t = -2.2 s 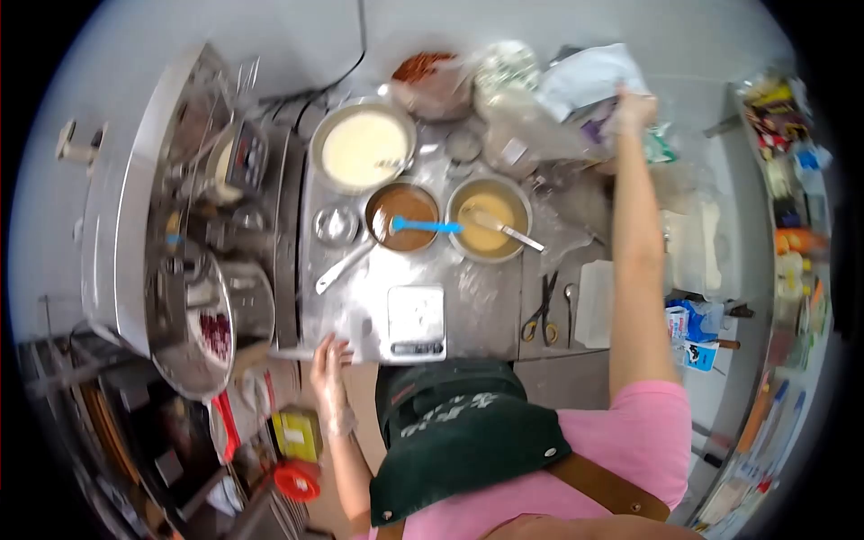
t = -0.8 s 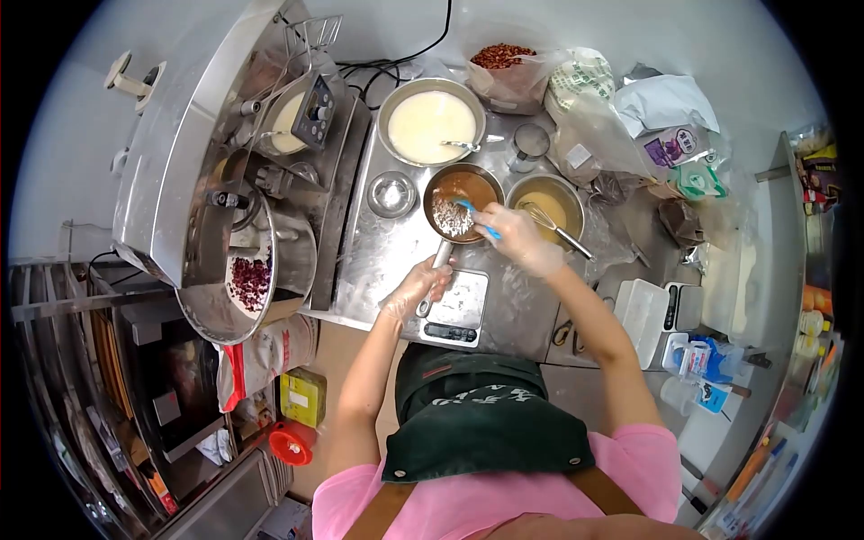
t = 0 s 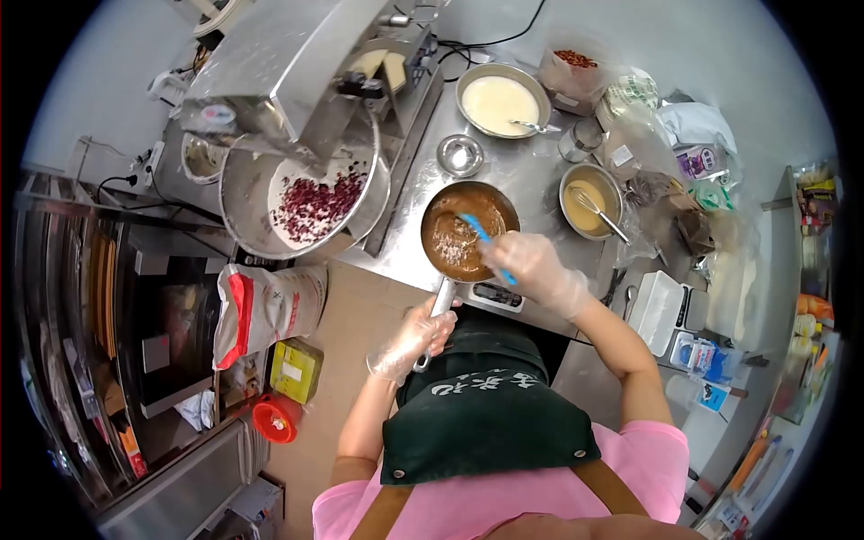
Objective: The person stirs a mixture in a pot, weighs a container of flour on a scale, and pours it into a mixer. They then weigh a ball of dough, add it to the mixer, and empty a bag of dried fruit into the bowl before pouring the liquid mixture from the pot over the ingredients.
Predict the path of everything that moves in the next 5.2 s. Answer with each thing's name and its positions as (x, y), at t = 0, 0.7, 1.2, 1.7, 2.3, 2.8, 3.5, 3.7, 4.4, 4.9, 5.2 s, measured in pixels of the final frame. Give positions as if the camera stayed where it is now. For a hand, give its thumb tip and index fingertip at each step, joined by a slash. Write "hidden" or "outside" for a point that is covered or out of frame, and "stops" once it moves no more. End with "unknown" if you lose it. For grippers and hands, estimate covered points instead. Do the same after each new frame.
steel saucepan with long handle: (470, 231) (382, 282) (394, 276) (407, 276) (406, 279) (400, 280) (413, 275) (411, 274) (415, 270) (422, 265) (424, 264)
blue silicone spatula: (487, 246) (403, 308) (407, 306) (455, 284) (409, 320) (423, 298) (429, 251) (455, 253) (444, 284) (424, 310) (432, 309)
left hand: (454, 314)/(459, 305) (380, 358)/(386, 346) (397, 353)/(402, 340) (410, 351)/(416, 341) (407, 358)/(414, 346) (407, 358)/(412, 346) (411, 352)/(415, 342) (412, 350)/(416, 341) (415, 347)/(419, 336) stops
right hand: (492, 269)/(486, 258) (408, 330)/(401, 320) (416, 321)/(407, 310) (458, 266)/(460, 280) (430, 333)/(414, 323) (428, 320)/(419, 309) (441, 261)/(435, 254) (458, 252)/(461, 248) (455, 303)/(446, 291) (433, 325)/(427, 311) (440, 320)/(433, 305)

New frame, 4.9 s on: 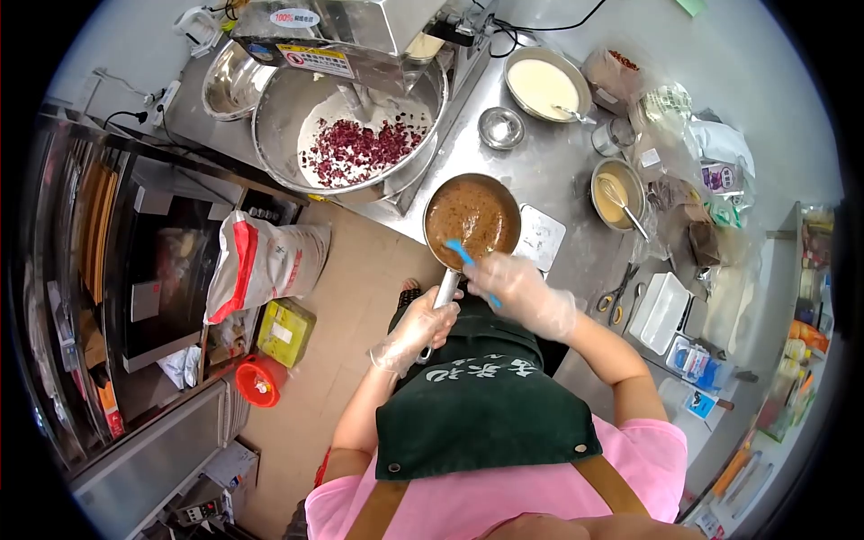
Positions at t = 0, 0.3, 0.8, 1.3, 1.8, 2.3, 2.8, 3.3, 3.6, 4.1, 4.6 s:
blue silicone spatula: (473, 269) (480, 268) (497, 202) (492, 241) (486, 227) (475, 249) (509, 184) (541, 226) (527, 256) (516, 273) (483, 272)
right hand: (478, 286)/(476, 270) (485, 281)/(482, 264) (499, 216)/(496, 204) (502, 232)/(494, 237) (488, 243)/(479, 226) (507, 273)/(488, 266) (519, 198)/(507, 191) (544, 224)/(545, 232) (537, 248)/(533, 258) (527, 266)/(520, 271) (494, 287)/(483, 271)

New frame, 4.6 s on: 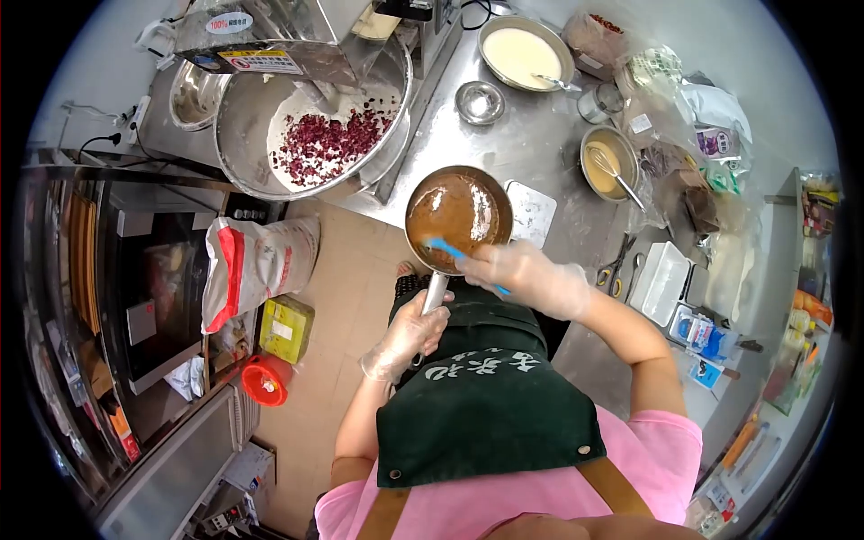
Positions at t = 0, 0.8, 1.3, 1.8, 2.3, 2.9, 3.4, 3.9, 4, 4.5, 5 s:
steel saucepan with long handle: (459, 220) (311, 232) (200, 153) (221, 124) (221, 127) (222, 127) (222, 139) stops
blue silicone spatula: (467, 263) (395, 247) (330, 112) (371, 110) (373, 117) (374, 121) (374, 124) (366, 143) (368, 145) (375, 151) (317, 127)
left hand: (445, 311)/(451, 300) (333, 394)/(338, 366) (221, 271)/(227, 259) (227, 241)/(232, 239) (228, 239)/(231, 243) (237, 249)/(234, 260) (248, 258)/(244, 255) (253, 258)/(238, 249) (254, 258)/(237, 248) (254, 257)/(235, 245) (245, 263)/(243, 260)
right hand: (481, 278)/(467, 263) (424, 258)/(413, 248) (350, 117)/(339, 109) (391, 120)/(379, 108) (390, 124)/(379, 114) (389, 128)/(378, 118) (387, 134)/(379, 120) (379, 162)/(373, 144) (379, 164)/(375, 147) (387, 172)/(388, 159) (334, 143)/(330, 122)

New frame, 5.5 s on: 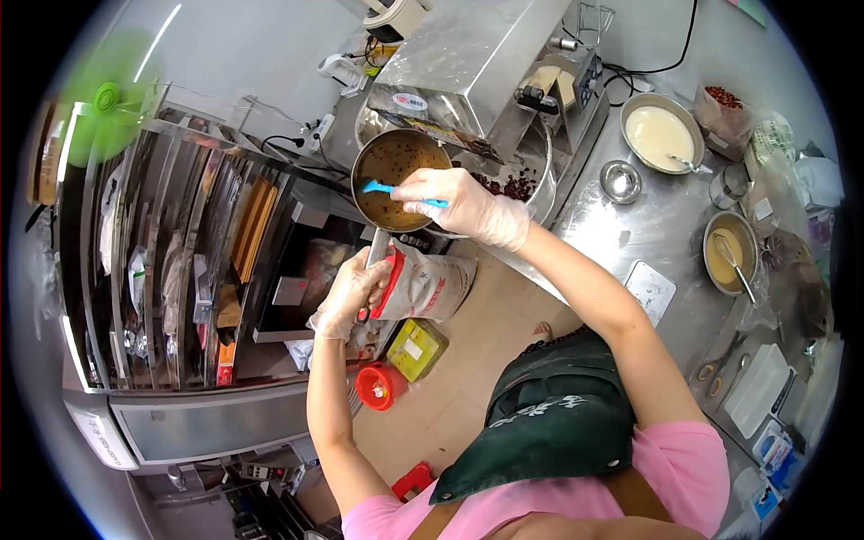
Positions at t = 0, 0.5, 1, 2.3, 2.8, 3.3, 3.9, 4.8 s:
blue silicone spatula: (404, 193) (407, 187) (389, 175) (420, 158) (416, 182) (431, 172) (431, 231) (464, 180)
right hand: (409, 200)/(399, 187) (409, 196)/(399, 184) (386, 191)/(377, 181) (443, 176)/(429, 171) (435, 179)/(401, 181) (440, 182)/(426, 181) (436, 241)/(426, 226) (469, 190)/(456, 170)

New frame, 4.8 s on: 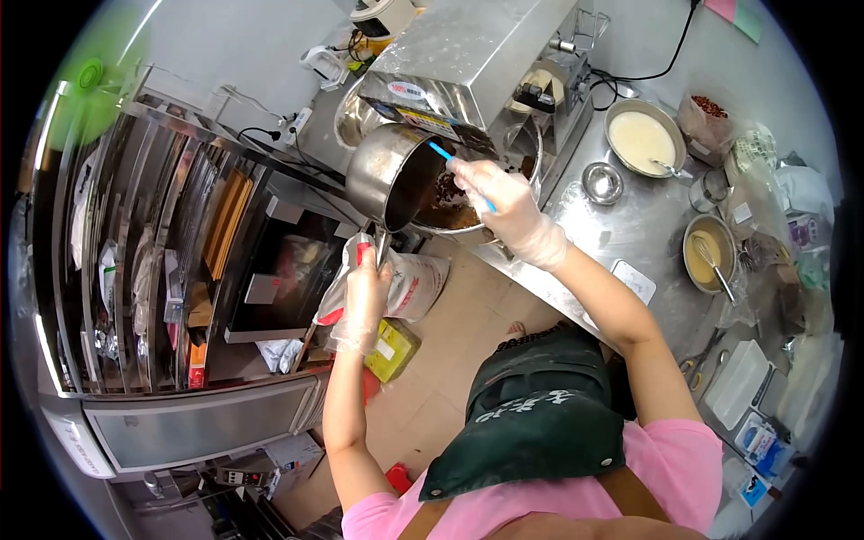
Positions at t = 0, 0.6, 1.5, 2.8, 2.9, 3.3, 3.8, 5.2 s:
blue silicone spatula: (460, 173) (483, 176) (436, 192) (435, 187) (436, 193) (445, 203) (453, 206) (453, 210)
right hand: (464, 184)/(453, 162) (492, 196)/(485, 178) (441, 195)/(418, 186) (459, 195)/(432, 188) (462, 205)/(437, 199) (462, 210)/(447, 206) (476, 221)/(456, 213) (459, 217)/(451, 205)

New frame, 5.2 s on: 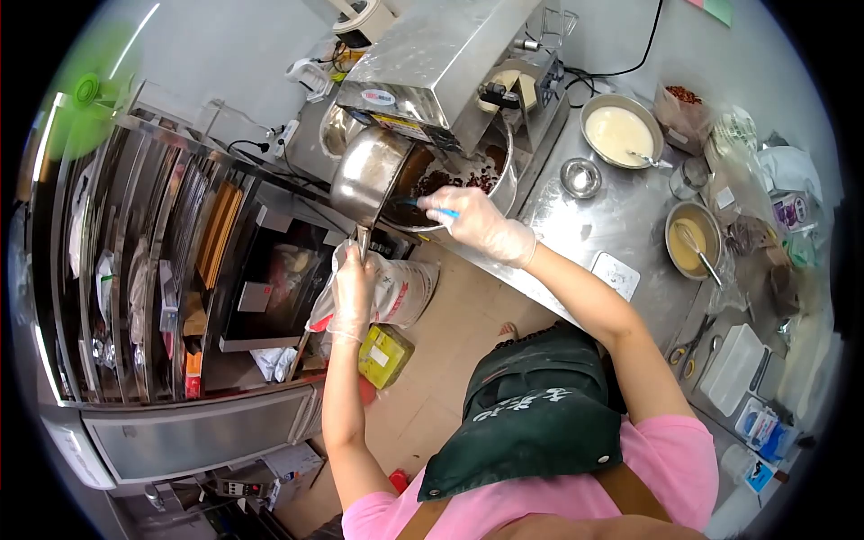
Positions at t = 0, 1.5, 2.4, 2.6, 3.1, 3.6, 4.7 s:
blue silicone spatula: (427, 207) (415, 194) (429, 206) (434, 202) (459, 204) (442, 173) (388, 182)
left hand: (368, 257)/(360, 252) (367, 256)/(356, 249) (366, 255)/(357, 250) (365, 255)/(357, 251) (371, 258)/(369, 257) (369, 260)/(373, 255) (371, 266)/(370, 266)
right hand: (432, 213)/(424, 202) (432, 201)/(412, 197) (448, 224)/(429, 214) (447, 215)/(434, 205) (471, 216)/(467, 206) (460, 183)/(454, 171) (388, 195)/(377, 188)

